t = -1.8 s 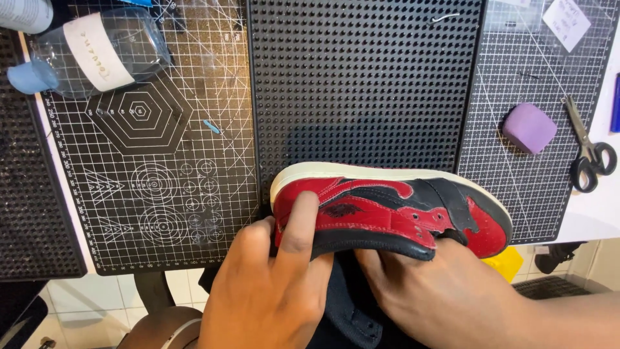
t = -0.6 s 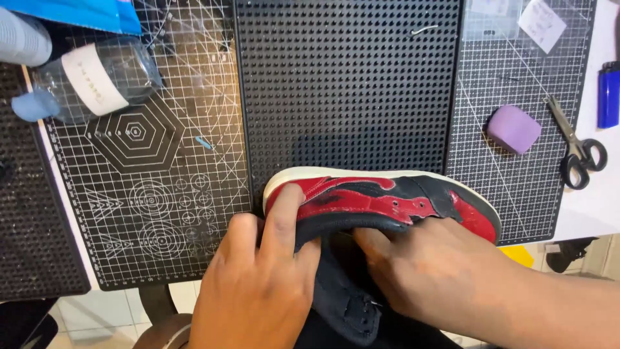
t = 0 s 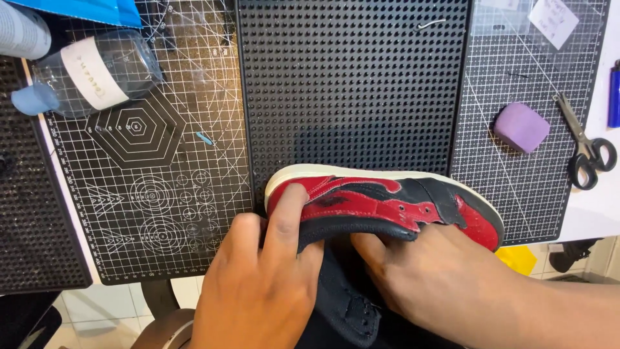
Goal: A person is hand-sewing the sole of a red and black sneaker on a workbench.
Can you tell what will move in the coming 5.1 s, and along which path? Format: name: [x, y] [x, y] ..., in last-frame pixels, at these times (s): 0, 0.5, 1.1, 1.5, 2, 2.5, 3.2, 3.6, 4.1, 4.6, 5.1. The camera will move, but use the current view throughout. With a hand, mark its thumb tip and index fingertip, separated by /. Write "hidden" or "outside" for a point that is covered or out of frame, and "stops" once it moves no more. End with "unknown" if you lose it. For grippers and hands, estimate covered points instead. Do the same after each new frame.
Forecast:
red and black sneaker: [380, 221] [381, 221] [381, 218] [373, 233] [367, 210] [342, 210] [372, 208] [369, 214] [368, 240] [408, 256] [348, 213]
left hand: [297, 232]/[304, 243] [304, 235]/[298, 259] [295, 233]/[296, 250] [280, 235]/[289, 260] [285, 241]/[285, 251] [266, 235]/[281, 232] [281, 234]/[289, 246] [286, 232]/[287, 242] [277, 233]/[291, 252] outside/[349, 226] [347, 310]/[310, 272]
right hand: [387, 249]/[350, 216] [377, 250]/[378, 244] [380, 254]/[400, 261] [534, 127]/[527, 127] [354, 247]/[352, 250] [342, 232]/[346, 244] [337, 240]/[337, 237] [336, 225]/[328, 220] [429, 315]/[422, 286] [479, 276]/[474, 275] [445, 283]/[445, 222]

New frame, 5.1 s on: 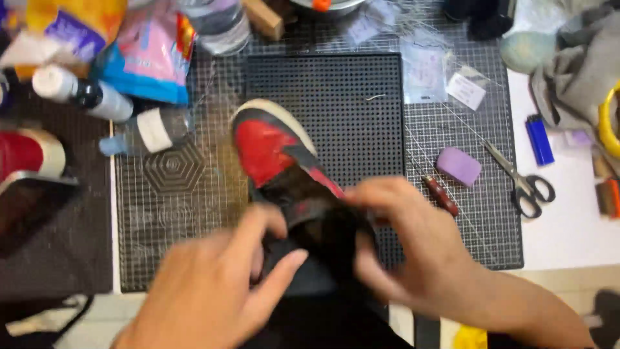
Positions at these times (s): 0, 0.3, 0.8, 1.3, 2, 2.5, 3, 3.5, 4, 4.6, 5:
red and black sneaker: [300, 194] [304, 188] [312, 169] [320, 168] [312, 171] [302, 182] [280, 192] [265, 185] [262, 187] [265, 190] [272, 191]
left hand: [302, 264]/[278, 235] [304, 188]/[278, 175] [307, 208]/[309, 181] [312, 232]/[310, 189] [317, 231]/[311, 179] [307, 246]/[301, 184] [283, 239]/[250, 217] [259, 235]/[245, 215] [263, 242]/[245, 220] [264, 246]/[245, 215] [260, 244]/[249, 211]
right hand: [366, 243]/[353, 194] [360, 181]/[355, 150] [372, 161]/[362, 138] [376, 147]/[360, 134] [371, 143]/[357, 131] [365, 148]/[358, 132] [313, 200]/[334, 208] [289, 189]/[299, 195] [281, 190]/[300, 189] [281, 194]/[295, 198] [303, 213]/[300, 203]

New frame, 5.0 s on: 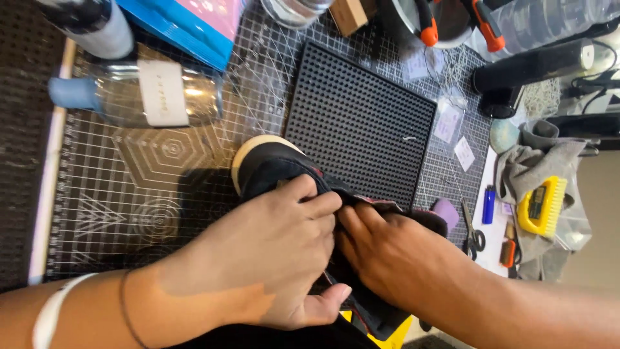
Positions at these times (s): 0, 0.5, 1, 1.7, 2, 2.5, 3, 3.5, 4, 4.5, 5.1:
red and black sneaker: [334, 223] [344, 215] [343, 225] [345, 234] [350, 236] [334, 234] stops
left hand: [351, 299]/[307, 243] [356, 296]/[314, 248] [358, 293]/[307, 249] [353, 293]/[307, 245] [361, 290]/[304, 246] [351, 293]/[296, 249] [349, 294]/[294, 249] [349, 299]/[295, 245] [351, 295]/[297, 245] [352, 292]/[301, 245] [354, 299]/[297, 252]
right hand: [361, 253]/[351, 238] [371, 246]/[361, 244] [372, 246]/[362, 239] [484, 232]/[454, 214] [479, 224]/[481, 212] [355, 238]/[364, 240] [349, 240]/[361, 243] [353, 237]/[358, 235] [349, 256]/[372, 254] [374, 247]/[358, 255] [360, 249]/[365, 248]

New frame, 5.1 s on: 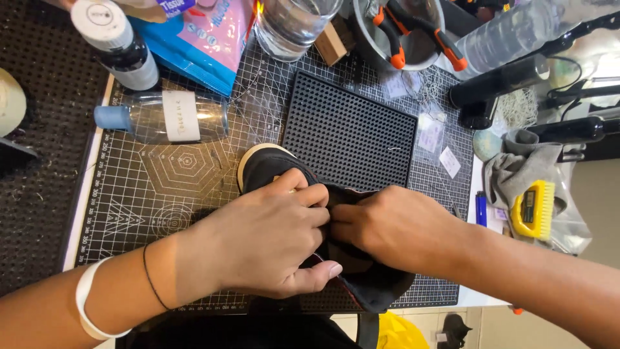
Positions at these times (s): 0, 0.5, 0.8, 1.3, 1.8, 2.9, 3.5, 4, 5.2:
red and black sneaker: [327, 221] [323, 216] [327, 228] [362, 245] [356, 261] [380, 275] [369, 240] [366, 230] [367, 248]
left hand: [341, 273]/[293, 241] [338, 273]/[291, 244] [341, 274]/[297, 249] [351, 230]/[335, 240] [339, 246]/[326, 243] [372, 254]/[348, 253] [334, 250]/[328, 231] [322, 243]/[316, 252] [331, 215]/[329, 226]
right hand: [349, 239]/[354, 239] [335, 225]/[336, 229] [348, 233]/[352, 232] [409, 255]/[418, 259] [409, 263]/[419, 265] [419, 269]/[419, 261] [447, 287]/[426, 237] [453, 261]/[420, 218] [442, 270]/[401, 234]

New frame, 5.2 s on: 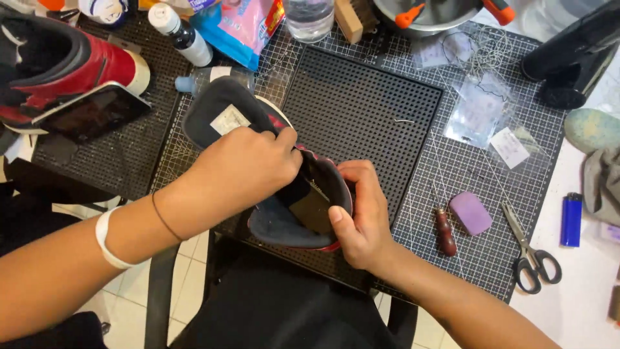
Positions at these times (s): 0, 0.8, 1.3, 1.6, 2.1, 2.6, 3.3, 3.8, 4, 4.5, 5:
red and black sneaker: [291, 184] [278, 167] [281, 167] [282, 168] [286, 172] [289, 173] [289, 180] [268, 154] [266, 152] [258, 152] [255, 157]
left hand: [275, 156]/[272, 165] [264, 174]/[275, 175] [279, 179]/[292, 181] [283, 180]/[291, 180] [280, 178]/[277, 183] [291, 197]/[293, 190] [262, 194]/[267, 190] [130, 139]/[105, 168] [182, 214]/[157, 215] [232, 172]/[232, 187] [233, 173]/[221, 189]
right hand: [335, 208]/[333, 182] [325, 196]/[327, 172] [329, 186]/[326, 163] [331, 187]/[327, 165] [338, 190]/[332, 167] [340, 191]/[333, 169] [351, 181]/[336, 167] [318, 185]/[321, 161] [311, 186]/[314, 161] [289, 227]/[270, 210] [274, 183]/[278, 188]

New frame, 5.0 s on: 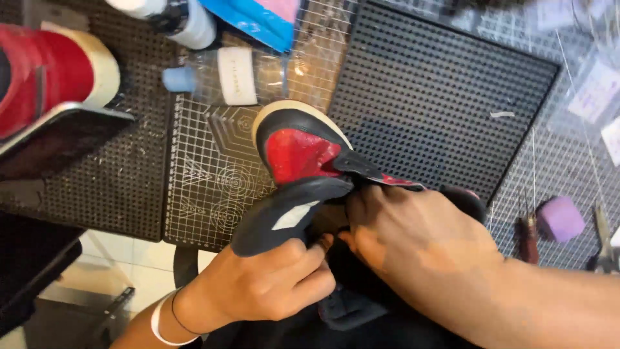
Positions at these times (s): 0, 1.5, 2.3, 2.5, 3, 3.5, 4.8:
red and black sneaker: [334, 199] [384, 220] [398, 219] [396, 216] [362, 218] [363, 218] [351, 200]
awl with red wooden handle: [529, 236] [529, 236] [529, 236] [529, 236] [529, 236] [565, 268] [389, 206]
left hand: [329, 250]/[313, 271] [368, 284]/[428, 202] [361, 276]/[415, 210] [357, 267]/[406, 224] [367, 263]/[392, 217] [365, 236]/[368, 235] [342, 242]/[373, 198]
right hand: [360, 226]/[362, 229] [483, 217]/[478, 228] [501, 199]/[509, 230] [504, 195]/[509, 229] [542, 223]/[562, 214] [577, 288]/[577, 250] [410, 234]/[425, 251]

